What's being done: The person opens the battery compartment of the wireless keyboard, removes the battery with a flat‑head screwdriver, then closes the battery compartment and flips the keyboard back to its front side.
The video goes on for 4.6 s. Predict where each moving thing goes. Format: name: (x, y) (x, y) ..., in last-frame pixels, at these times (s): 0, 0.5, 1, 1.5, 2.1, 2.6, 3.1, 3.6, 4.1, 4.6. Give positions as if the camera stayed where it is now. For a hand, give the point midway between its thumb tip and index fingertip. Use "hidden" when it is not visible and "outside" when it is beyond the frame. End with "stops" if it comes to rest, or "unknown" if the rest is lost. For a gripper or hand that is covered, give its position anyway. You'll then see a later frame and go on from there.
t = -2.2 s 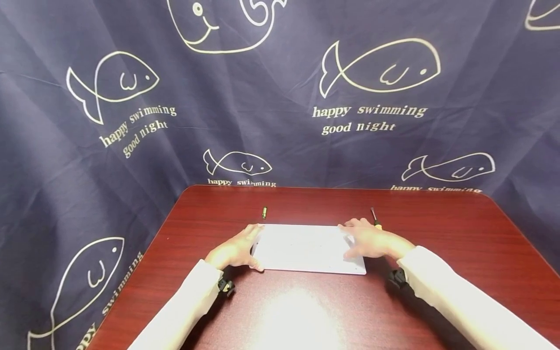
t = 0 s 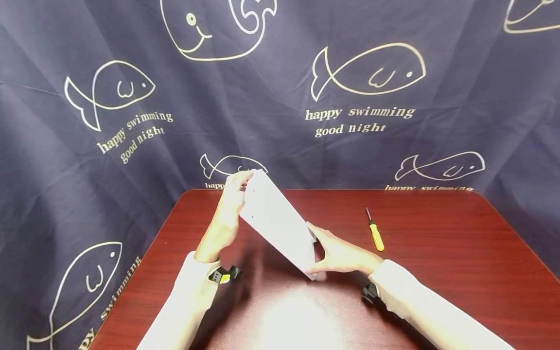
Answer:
white wireless keyboard: (278, 224) (276, 223) (278, 221) (286, 219) (291, 219) (293, 219) (295, 219) (301, 219) (308, 219) (318, 219)
left hand: (254, 183) (258, 182) (262, 180) (273, 187) (284, 192) (289, 196) (293, 201) (301, 209) (308, 221) (312, 233)
right hand: (312, 246) (302, 249) (297, 233) (299, 229) (302, 220) (302, 210) (305, 205) (312, 198) (321, 196) (336, 198)

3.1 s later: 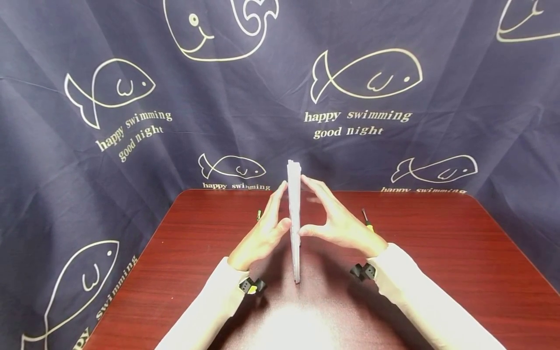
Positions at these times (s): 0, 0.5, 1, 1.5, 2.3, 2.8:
white wireless keyboard: (295, 219) (300, 219) (307, 219) (317, 220) (332, 227) (325, 232)
left hand: (292, 201) (300, 210) (307, 221) (310, 233) (312, 241) (290, 235)
right hand: (305, 205) (312, 198) (321, 197) (335, 199) (365, 209) (369, 223)

